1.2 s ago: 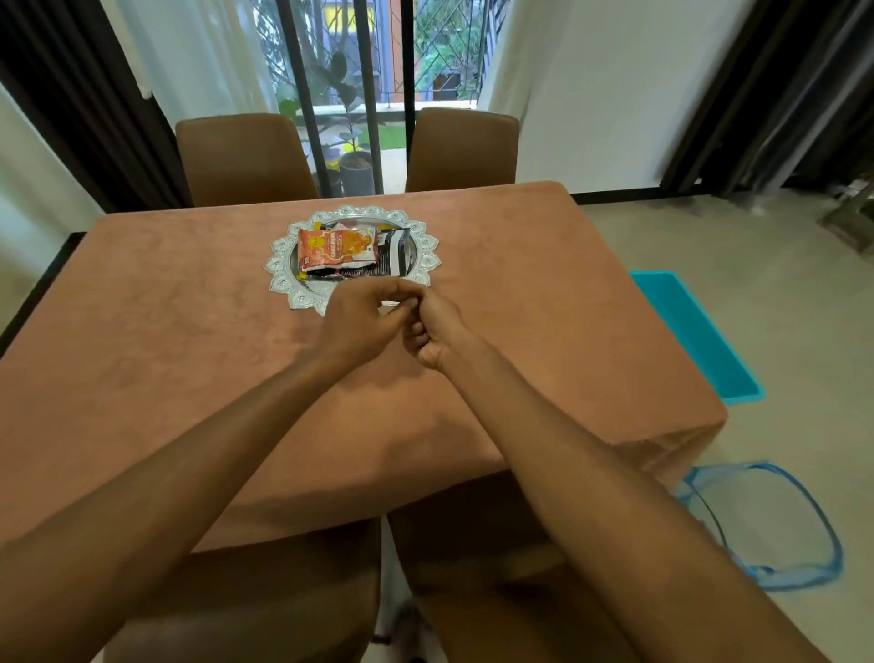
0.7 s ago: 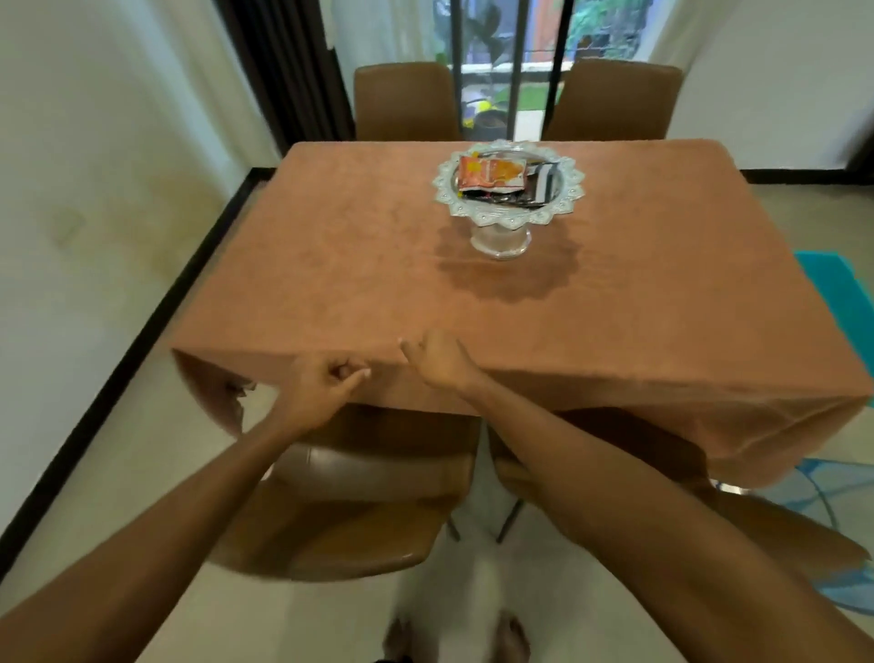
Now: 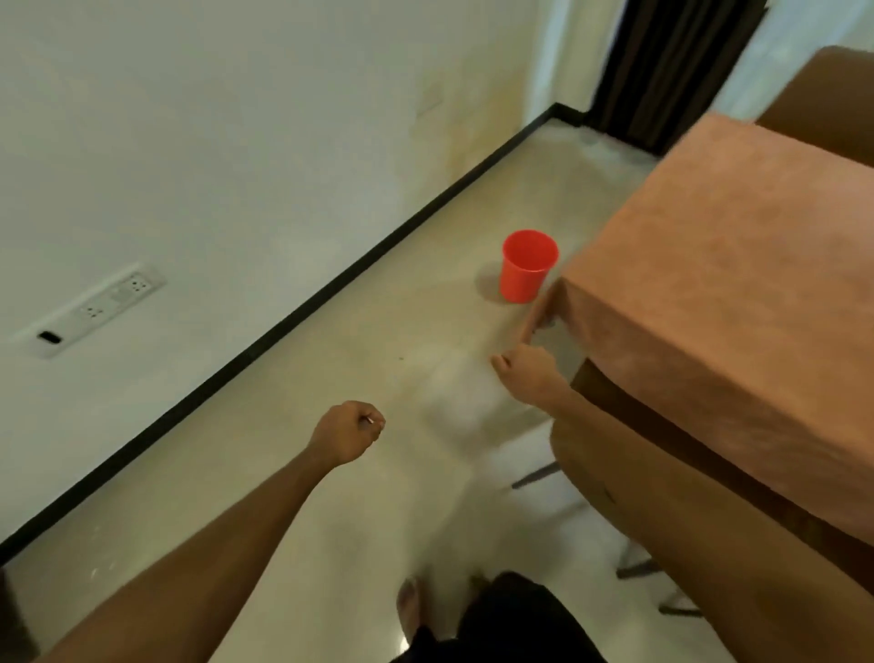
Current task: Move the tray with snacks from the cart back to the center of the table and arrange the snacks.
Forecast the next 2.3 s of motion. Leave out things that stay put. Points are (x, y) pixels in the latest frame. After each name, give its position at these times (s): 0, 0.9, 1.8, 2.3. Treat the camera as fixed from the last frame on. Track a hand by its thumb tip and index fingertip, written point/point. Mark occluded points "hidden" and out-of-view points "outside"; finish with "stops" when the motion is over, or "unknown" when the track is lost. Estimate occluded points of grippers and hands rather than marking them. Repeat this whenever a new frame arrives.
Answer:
small bunch of crumbs and scraps: (370, 420) (455, 220) (509, 228) (528, 230)
left hand: (373, 428)/(382, 432) (458, 231)/(458, 236) (513, 240)/(512, 232) (511, 228)/(510, 224)
right hand: (494, 353)/(513, 381) (526, 239)/(529, 249) (536, 246)/(532, 252) (542, 238)/(539, 236)

